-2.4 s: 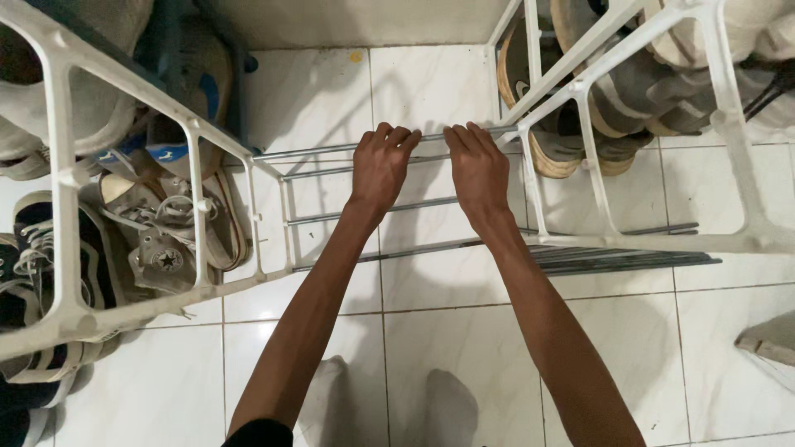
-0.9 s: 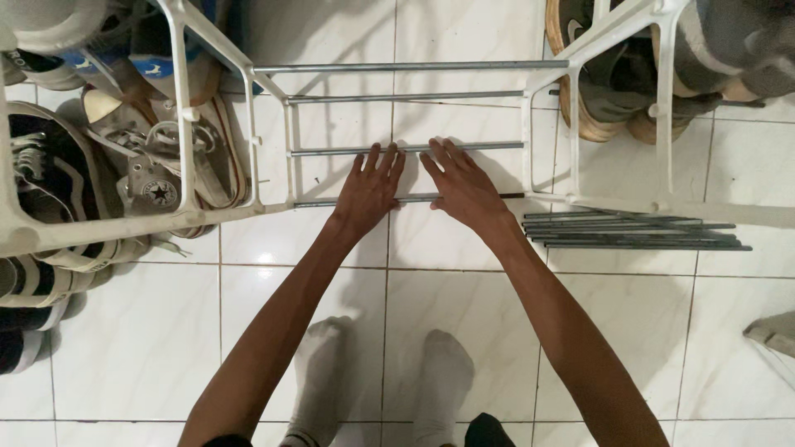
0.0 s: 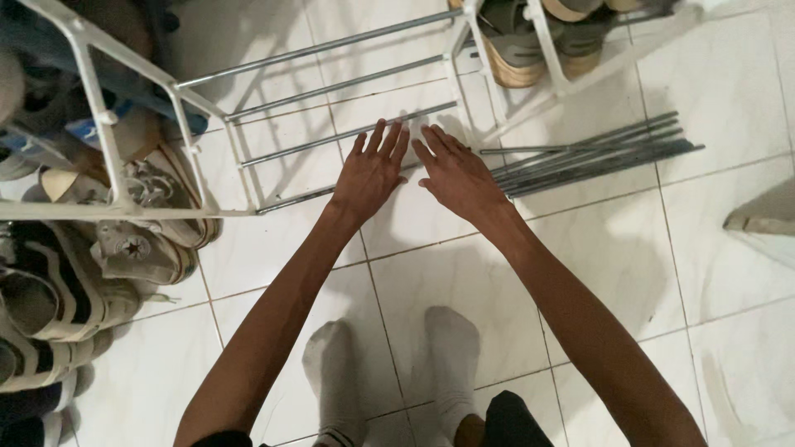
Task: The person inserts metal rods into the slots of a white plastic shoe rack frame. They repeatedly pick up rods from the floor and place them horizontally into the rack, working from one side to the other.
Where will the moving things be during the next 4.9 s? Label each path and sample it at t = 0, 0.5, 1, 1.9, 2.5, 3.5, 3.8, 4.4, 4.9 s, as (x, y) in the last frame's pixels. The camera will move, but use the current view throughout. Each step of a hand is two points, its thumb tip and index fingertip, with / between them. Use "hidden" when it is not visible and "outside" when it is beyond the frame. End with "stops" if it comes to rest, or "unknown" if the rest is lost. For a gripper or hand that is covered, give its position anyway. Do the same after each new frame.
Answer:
grey metal rod: hidden (574, 137) (574, 137) (575, 146) (577, 178) (421, 144) (377, 131) (382, 106) (391, 120)
left hand: (404, 182)/(403, 129) (476, 175)/(489, 145) (536, 169)/(558, 144) (527, 159)/(542, 145) (504, 177)/(536, 160) (334, 165)/(347, 137) (291, 172)/(293, 142) (293, 168)/(298, 136) (271, 174)/(274, 147)
right hand: (423, 185)/(417, 139) (493, 184)/(500, 163) (584, 189)/(599, 173) (584, 162)/(591, 143) (575, 177)/(581, 175) (394, 154)/(405, 151) (338, 148)/(350, 143) (318, 141)/(318, 129) (301, 141)/(310, 141)

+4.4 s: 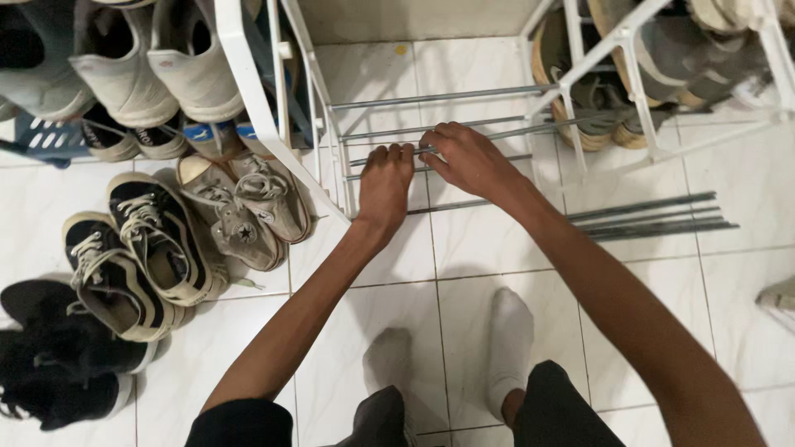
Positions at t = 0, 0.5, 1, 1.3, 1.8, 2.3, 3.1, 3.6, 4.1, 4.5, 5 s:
left hand: (391, 178)/(404, 152) (373, 180)/(381, 158) (359, 185)/(347, 146) (365, 181)/(328, 150) (365, 183)/(328, 153) (364, 176)/(327, 147) (367, 186)/(342, 146) (370, 187)/(337, 144) (376, 184)/(340, 143) (380, 182)/(340, 143) (379, 175)/(340, 147)
right hand: (425, 158)/(427, 149) (412, 155)/(416, 157) (397, 153)/(406, 156) (387, 137)/(394, 142) (385, 140)/(395, 144) (383, 145)/(391, 149) (387, 145)/(394, 149) (381, 142)/(388, 145) (380, 140)/(385, 141) (378, 143)/(381, 145) (377, 148)/(389, 155)

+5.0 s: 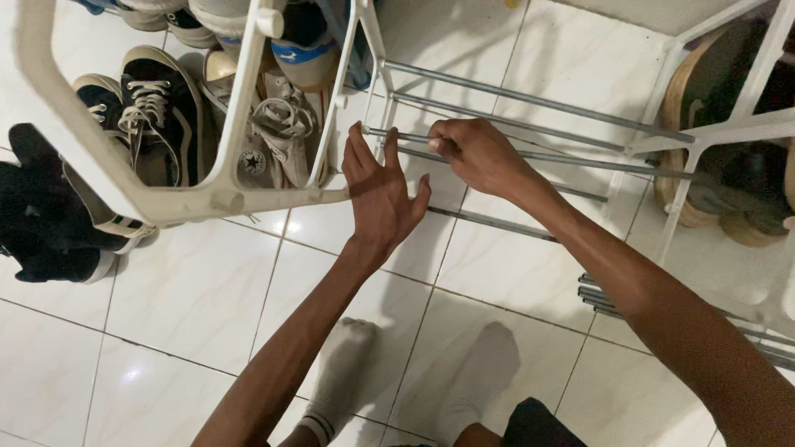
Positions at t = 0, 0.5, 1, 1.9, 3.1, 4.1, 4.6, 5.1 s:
grey metal rod: (527, 154) (525, 165) (521, 171) (527, 169) (532, 172) (566, 181) (556, 185) (555, 183)
left hand: (424, 177)/(390, 130) (420, 174)/(388, 129) (420, 184)/(394, 130) (421, 182)/(396, 125) (431, 186)/(425, 132) (610, 214)/(641, 183) (667, 245)/(718, 221) (663, 246)/(732, 223)
right hand: (434, 143)/(444, 154) (426, 148)/(434, 158) (417, 148)/(440, 162) (420, 147)/(426, 151) (445, 168)/(458, 149) (657, 220)/(679, 193) (672, 261)/(726, 238) (658, 260)/(695, 248)

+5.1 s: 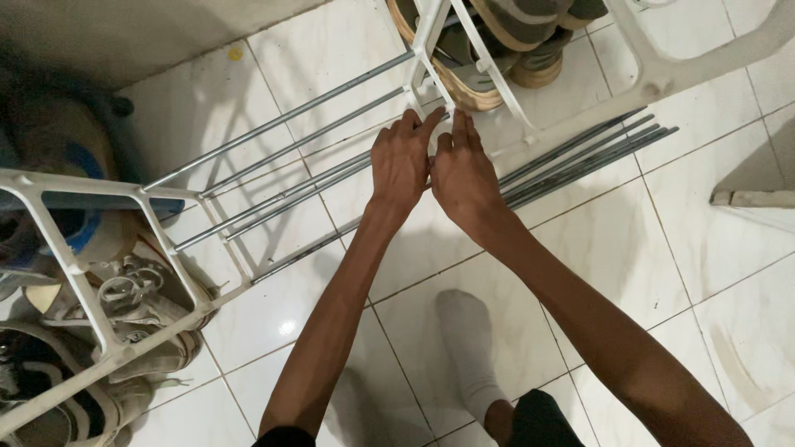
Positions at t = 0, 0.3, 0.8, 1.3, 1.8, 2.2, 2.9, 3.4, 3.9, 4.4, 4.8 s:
left hand: (428, 157)/(439, 110) (431, 158)/(438, 110) (431, 149)/(438, 104) (420, 129)/(414, 126) (404, 132)/(395, 138) (406, 127)/(392, 140) (411, 124)/(398, 151) (381, 148)/(372, 149) (386, 145)/(371, 154) (385, 146)/(372, 151) (360, 165)/(345, 169)
right hand: (436, 169)/(450, 140) (435, 166)/(449, 142) (431, 164)/(446, 144) (429, 155)/(439, 152) (416, 162)/(429, 137) (413, 163)/(425, 144) (408, 155)/(426, 156) (406, 144)/(419, 144) (405, 145)/(427, 159) (405, 144)/(424, 151) (409, 143)/(422, 126)

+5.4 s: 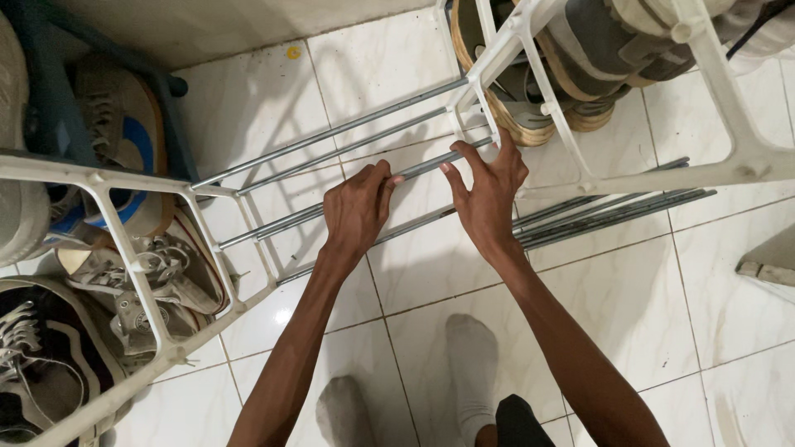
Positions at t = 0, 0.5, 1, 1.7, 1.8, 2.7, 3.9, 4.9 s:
grey metal rod: (355, 192) (356, 195) (345, 192) (348, 195) (347, 196) (346, 196) (339, 182) (339, 182)
left hand: (399, 175)/(383, 182) (403, 176)/(382, 185) (346, 196)/(335, 191) (350, 196)/(341, 194) (361, 198)/(353, 185) (400, 176)/(392, 187) (462, 223)/(461, 220) (521, 227)/(533, 212)
right hand: (442, 167)/(453, 147) (443, 166)/(452, 145) (390, 182)/(395, 169) (387, 182)/(399, 172) (401, 177)/(421, 151) (417, 179)/(455, 145) (521, 230)/(527, 235) (606, 242)/(610, 244)

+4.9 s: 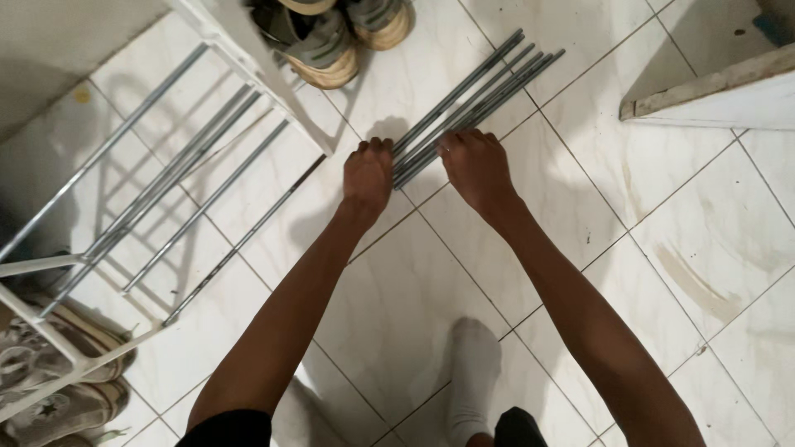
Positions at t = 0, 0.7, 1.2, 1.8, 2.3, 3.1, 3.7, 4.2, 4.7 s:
grey metal rod: (455, 93) (455, 93) (463, 103) (403, 144) (307, 194) (282, 203) (276, 209) (275, 201) (282, 198)
left hand: (379, 169)/(383, 150) (389, 176)/(393, 164) (375, 183)/(381, 164) (290, 216)/(288, 203) (166, 319)/(157, 297) (78, 404)/(52, 402) (112, 384)/(61, 395) (104, 380)/(62, 390) (103, 382)/(59, 393)
right hand: (442, 148)/(448, 149) (432, 146)/(425, 134) (426, 144)/(422, 138) (339, 194)/(341, 188) (185, 299)/(210, 281) (128, 340)/(158, 325) (125, 348)/(128, 337) (123, 344)/(123, 332) (131, 336)/(156, 323)

